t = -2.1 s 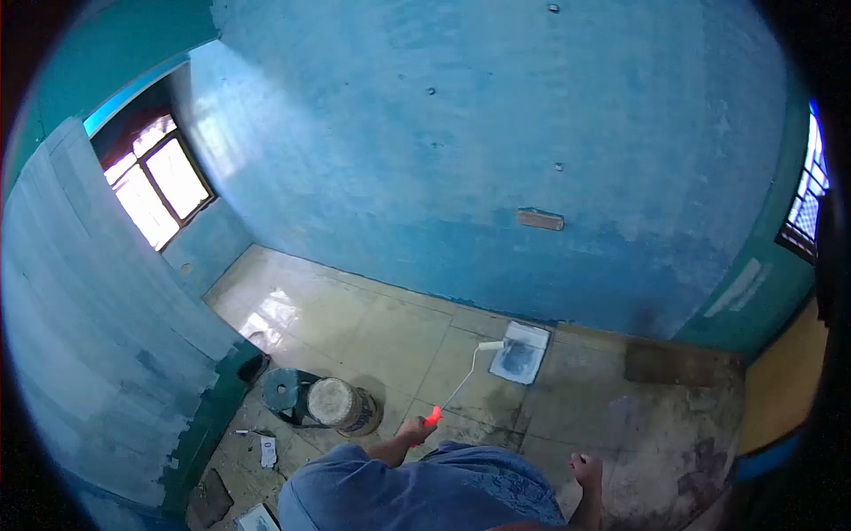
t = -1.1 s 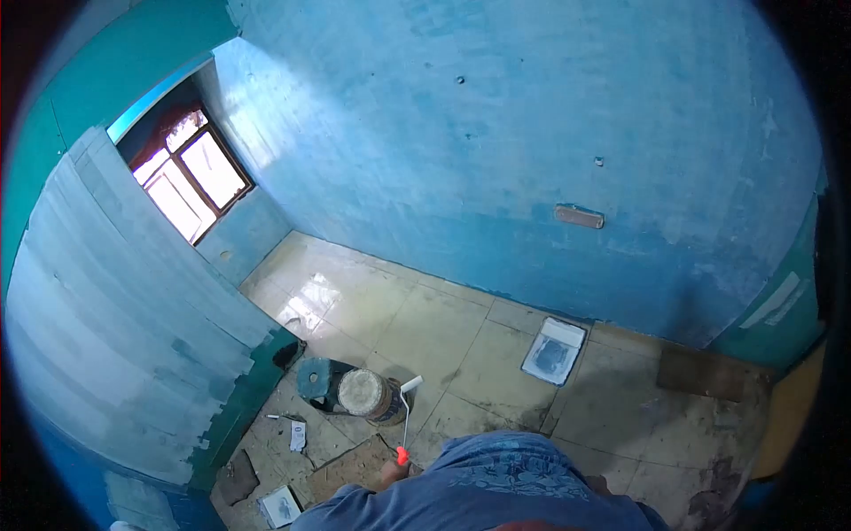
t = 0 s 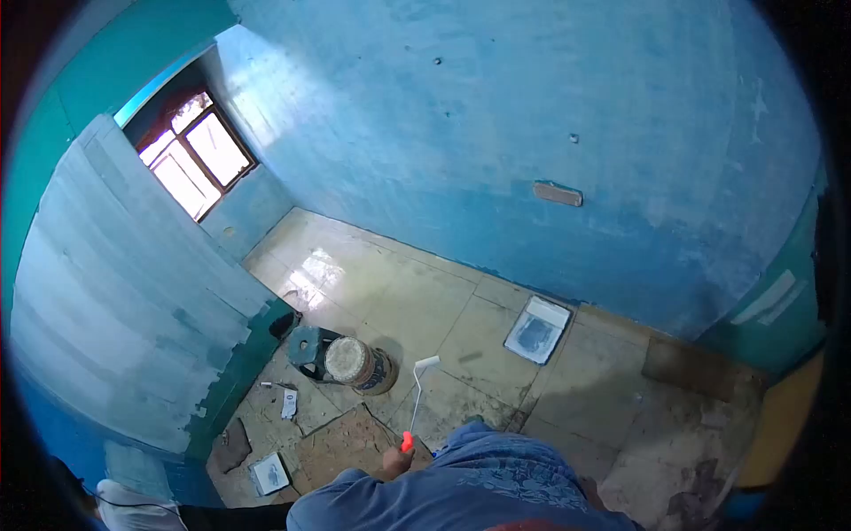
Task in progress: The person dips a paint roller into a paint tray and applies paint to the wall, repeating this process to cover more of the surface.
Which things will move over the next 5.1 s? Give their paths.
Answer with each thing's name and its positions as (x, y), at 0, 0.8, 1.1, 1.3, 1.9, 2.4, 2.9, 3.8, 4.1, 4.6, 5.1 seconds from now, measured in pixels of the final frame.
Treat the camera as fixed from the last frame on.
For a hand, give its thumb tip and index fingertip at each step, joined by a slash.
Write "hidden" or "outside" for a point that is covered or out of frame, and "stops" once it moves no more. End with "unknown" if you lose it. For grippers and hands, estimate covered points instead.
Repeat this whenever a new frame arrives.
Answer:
paint roller with orange handle: (418, 401) (425, 363) (409, 361) (407, 362) (441, 323) (454, 331) (441, 342) (463, 363) (481, 335) (472, 352) (453, 378)
left hand: (414, 449)/(403, 450) (411, 411)/(402, 412) (393, 406)/(385, 409) (387, 404)/(377, 405) (407, 356)/(399, 356) (416, 360)/(409, 357) (421, 381)/(413, 383) (471, 403)/(465, 416) (482, 380)/(476, 393) (474, 392)/(469, 405) (468, 411)/(464, 422)
right hand: (569, 484)/(569, 487) (552, 474)/(553, 477) (541, 456)/(543, 459) (532, 427)/(537, 429) (510, 468)/(515, 471) (503, 462)/(504, 467) (557, 470)/(558, 468) (633, 425)/(635, 422) (632, 415)/(633, 415) (613, 374)/(613, 378) (608, 359)/(610, 363)

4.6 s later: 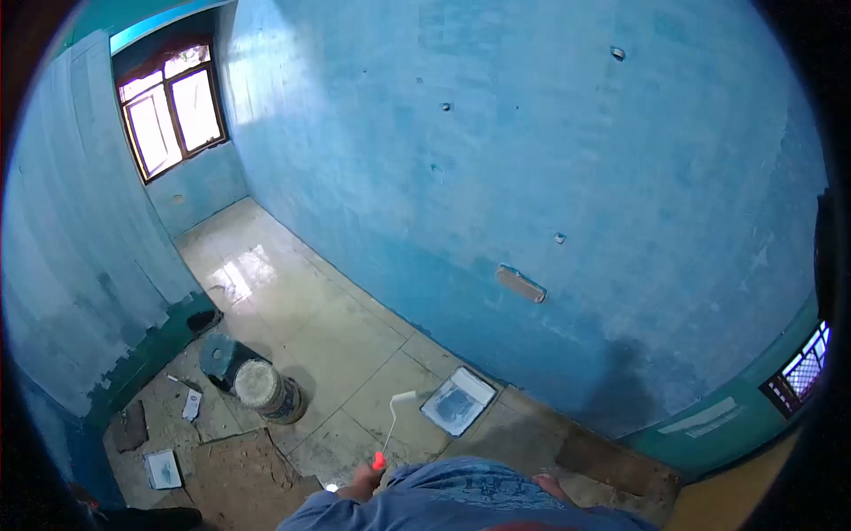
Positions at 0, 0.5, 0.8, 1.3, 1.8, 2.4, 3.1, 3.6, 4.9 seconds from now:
paint roller with orange handle: (391, 427) (365, 444) (389, 426) (475, 420) (525, 426) (504, 433) (455, 475) (458, 463) (470, 417)
left hand: (386, 468)/(378, 479) (375, 480)/(369, 489) (391, 464)/(386, 475) (473, 469)/(460, 476) (514, 474)/(499, 482) (499, 483)/(481, 485) (483, 514)/(471, 522) (479, 507)/(465, 513) (454, 452)/(448, 449)
right hand: (532, 476)/(531, 479) (530, 461)/(531, 464) (546, 473)/(545, 476) (582, 486)/(580, 485) (598, 509)/(596, 510) (623, 472)/(621, 476) (684, 438)/(682, 444) (689, 440)/(679, 451) outside

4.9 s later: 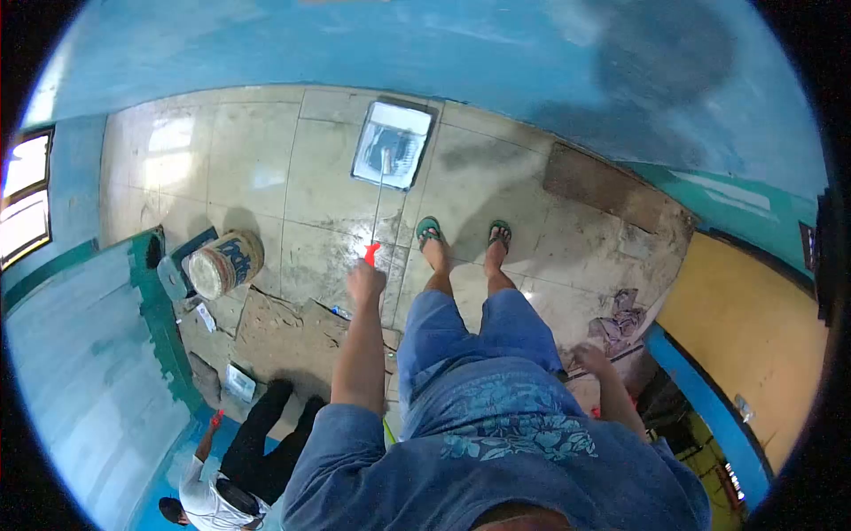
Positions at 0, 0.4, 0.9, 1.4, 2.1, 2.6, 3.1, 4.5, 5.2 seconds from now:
paint roller with orange handle: (378, 207) (376, 183) (374, 177) (381, 154) (380, 163) (365, 193) (375, 164) (368, 207) (380, 229)
left hand: (373, 271)/(366, 267) (361, 232)/(356, 220) (367, 226)/(363, 211) (373, 195)/(372, 186) (376, 199)/(376, 189) (356, 242)/(357, 228) (373, 204)/(373, 192) (361, 257)/(360, 245) (369, 292)/(358, 291)
right hand: (573, 355)/(573, 350) (557, 348)/(554, 350) (545, 342)/(543, 345) (548, 335)/(545, 340) (546, 342)/(543, 344) (545, 339)/(542, 344) (544, 338)/(540, 342) (542, 334)/(539, 336) (573, 357)/(571, 353)

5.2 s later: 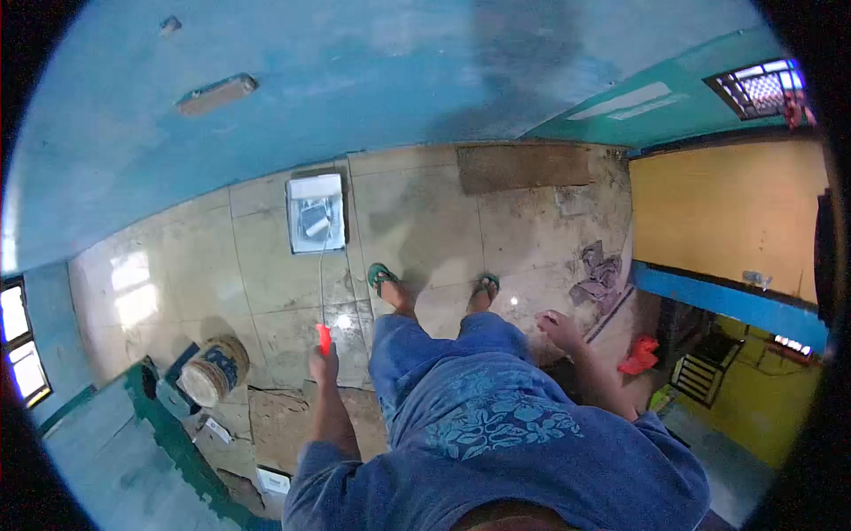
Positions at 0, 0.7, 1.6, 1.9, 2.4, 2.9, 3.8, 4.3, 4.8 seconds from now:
paint roller with orange handle: (322, 285) (448, 259) (559, 228) (585, 228) (622, 203) (641, 181) (593, 173) (586, 167) (640, 171)
left hand: (332, 342)/(325, 346) (464, 343)/(455, 348) (578, 317)/(569, 320) (612, 296)/(603, 300) (644, 270)/(637, 272) (660, 236)/(649, 229) (619, 221)/(608, 213) (613, 208)/(599, 201) (661, 238)/(650, 228)
right hand: (540, 321)/(538, 320) (610, 317)/(606, 321) (652, 260)/(648, 261) (668, 213)/(665, 215) (668, 220)/(667, 222) (671, 216)/(669, 217) (671, 227)/(668, 228) stops

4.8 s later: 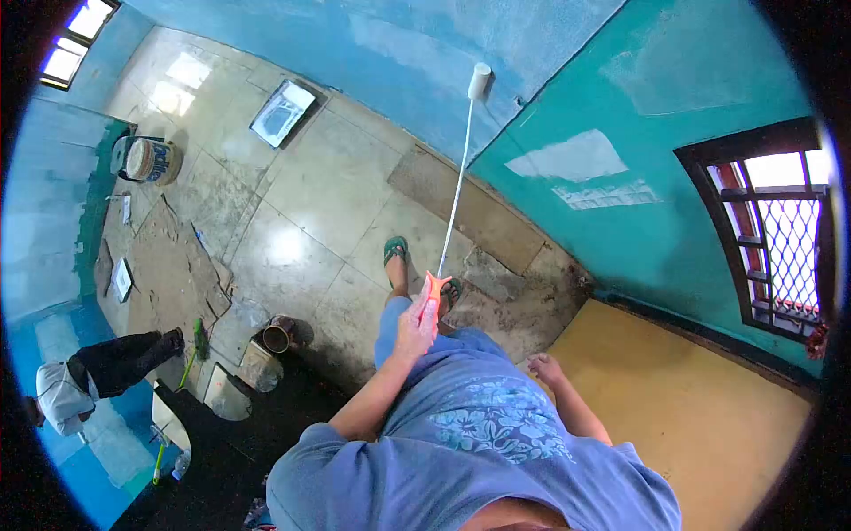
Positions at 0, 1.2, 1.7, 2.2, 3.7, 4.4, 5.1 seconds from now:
paint roller with orange handle: (457, 194) (375, 130) (404, 155) (305, 85) (395, 168) (465, 214) (499, 248)
left hand: (431, 301)/(427, 276) (377, 212)/(371, 191) (397, 245)/(393, 224) (314, 142)/(315, 133) (376, 252)/(377, 241) (455, 294)/(450, 273) (481, 327)/(479, 305)
right hand: (530, 360)/(527, 362) (537, 363)/(535, 365) (532, 367)/(530, 369) (522, 364)/(519, 366) (526, 347)/(524, 350) (548, 361)/(545, 362) (544, 364)/(540, 363)

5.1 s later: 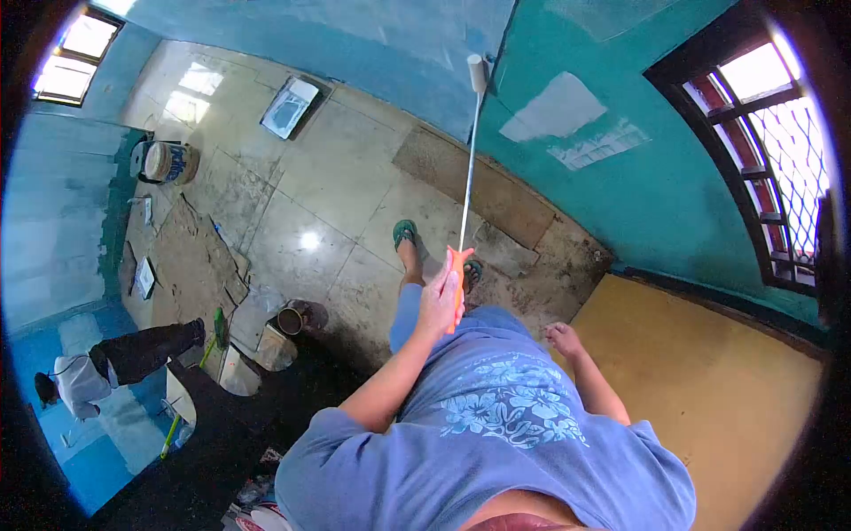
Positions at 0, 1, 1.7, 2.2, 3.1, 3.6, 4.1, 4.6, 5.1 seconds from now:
paint roller with orange handle: (469, 189) (428, 133) (463, 179) (460, 175) (454, 166) (342, 101) (431, 153) (395, 135) (406, 141)
left hand: (456, 270)/(455, 249) (441, 214)/(435, 198) (441, 279)/(439, 257) unknown

